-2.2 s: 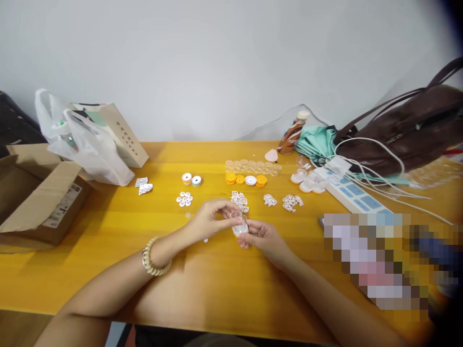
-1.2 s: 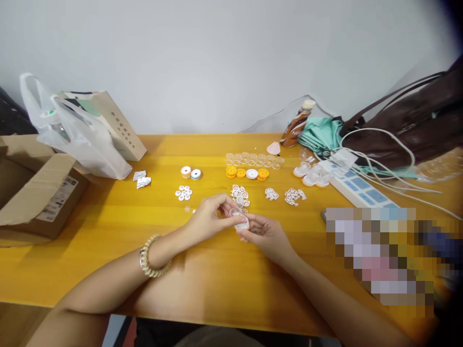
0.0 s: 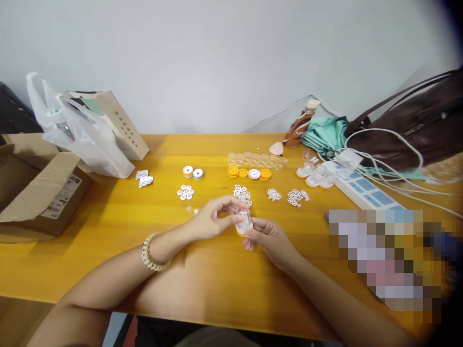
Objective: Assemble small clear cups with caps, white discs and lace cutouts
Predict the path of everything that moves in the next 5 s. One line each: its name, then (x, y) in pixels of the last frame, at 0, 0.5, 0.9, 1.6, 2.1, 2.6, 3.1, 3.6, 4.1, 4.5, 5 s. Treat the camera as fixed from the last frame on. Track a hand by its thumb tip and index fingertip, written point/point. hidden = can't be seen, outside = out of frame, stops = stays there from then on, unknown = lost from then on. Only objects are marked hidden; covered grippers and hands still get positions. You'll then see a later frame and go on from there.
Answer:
left hand: (247, 219)/(247, 210) (248, 221)/(259, 209) (247, 224)/(248, 213) (244, 218)/(250, 211) (248, 221)/(245, 208) (244, 216)/(250, 208) (245, 227)/(252, 204) (244, 219)/(250, 196) (244, 220)/(251, 204) (244, 221)/(250, 197) (242, 214)/(247, 194)
right hand: (243, 231)/(241, 231) (252, 234)/(247, 237) (243, 234)/(240, 229) (251, 234)/(247, 241) (244, 232)/(241, 233) (248, 228)/(244, 229) (250, 230)/(246, 235) stops

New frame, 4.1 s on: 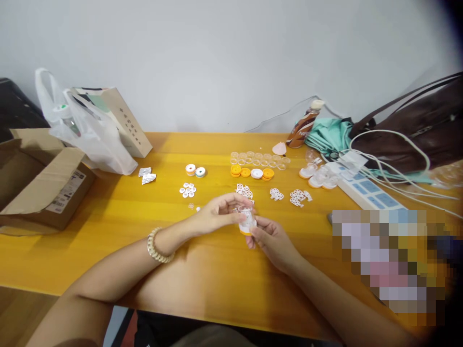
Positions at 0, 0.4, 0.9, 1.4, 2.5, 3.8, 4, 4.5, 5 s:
clear cup with orange cap: (247, 223) (247, 222) (247, 223) (248, 222) (248, 213) (342, 191) (333, 192) (330, 186) (330, 186)
left hand: (247, 218)/(254, 202) (247, 219)/(253, 195) (245, 212)/(250, 192) (250, 218)/(253, 209) (253, 220)/(254, 218) outside/(285, 290) (263, 346)/(282, 289) (261, 325)/(277, 295) (189, 168)/(191, 160)
right hand: (249, 227)/(245, 230) (251, 228)/(245, 229) (251, 228)/(246, 231) (251, 228)/(247, 232) (254, 219)/(245, 223) (333, 189)/(346, 187) (324, 192)/(336, 189) (283, 211)/(287, 211) (258, 230)/(263, 240)

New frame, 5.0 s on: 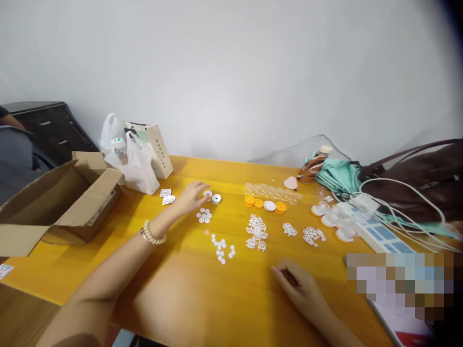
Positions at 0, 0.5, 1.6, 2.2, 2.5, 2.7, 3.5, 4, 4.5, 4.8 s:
round white cap: (208, 194) (210, 188) (262, 256) (268, 253) (258, 260) (254, 260) (248, 259) stops
left hand: (210, 196)/(211, 189) (214, 197)/(214, 190) (200, 212)/(200, 213) (256, 261)/(253, 259) (243, 266)/(247, 258) (241, 273)/(249, 262) (208, 222)/(211, 222) (209, 235)/(209, 237) (211, 230)/(211, 233) (234, 246)/(232, 246)
right hand: (274, 268)/(279, 279) (274, 269)/(279, 280) (262, 264)/(261, 248) (266, 260)/(265, 245) (259, 267)/(256, 251) (257, 267)/(254, 253) (250, 264)/(247, 254) (249, 261)/(247, 251) (251, 262)/(250, 249) (255, 263)/(252, 259)

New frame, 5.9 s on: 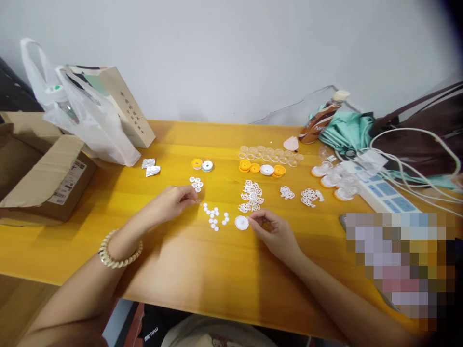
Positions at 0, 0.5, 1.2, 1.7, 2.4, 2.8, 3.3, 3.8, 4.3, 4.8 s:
left hand: (193, 200)/(197, 200) (194, 203)/(198, 203) (228, 217)/(231, 211) (243, 232)/(246, 229) (240, 225)/(241, 226) (240, 225)/(241, 225) (243, 223)/(243, 223) (243, 225)/(244, 223) (240, 231)/(243, 223) (238, 228)/(242, 223)
right hand: (250, 220)/(250, 222) (250, 221)/(249, 223) (249, 221)/(250, 223) (247, 227)/(248, 231) (250, 233)/(248, 217) (247, 230)/(245, 216) (247, 228)/(245, 216) (247, 229)/(245, 217) (247, 230)/(245, 219) (250, 227)/(246, 220)

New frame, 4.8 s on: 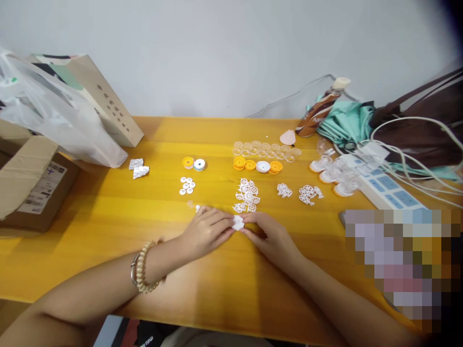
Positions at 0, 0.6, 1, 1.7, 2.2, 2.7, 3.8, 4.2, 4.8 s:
left hand: (232, 231)/(236, 225) (232, 230)/(237, 222) (231, 230)/(238, 225) (231, 235)/(238, 228) (230, 239)/(238, 231) (217, 210)/(222, 213) (209, 220)/(210, 224) (226, 225)/(230, 227) (228, 229)/(233, 232)
right hand: (244, 230)/(240, 223) (244, 230)/(240, 225) (244, 230)/(238, 226) (248, 234)/(237, 230) (245, 234)/(238, 230) (242, 233)/(240, 226) (241, 234)/(238, 226) (238, 237)/(234, 228) (238, 237)/(235, 229)

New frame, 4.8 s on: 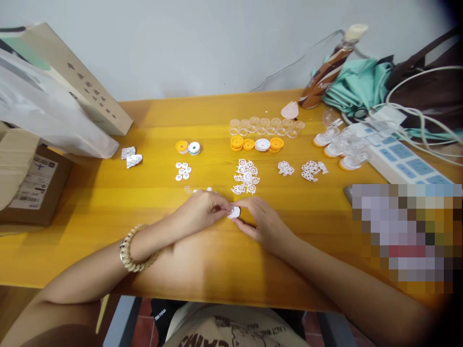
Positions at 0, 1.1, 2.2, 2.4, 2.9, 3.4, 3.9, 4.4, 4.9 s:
left hand: (227, 211)/(233, 214) (224, 223)/(234, 214) (226, 222)/(232, 217) (226, 222)/(232, 216) (226, 222)/(231, 218) (226, 221)/(231, 219) (230, 214)/(238, 200) (230, 214)/(239, 205) (225, 202)/(229, 195)

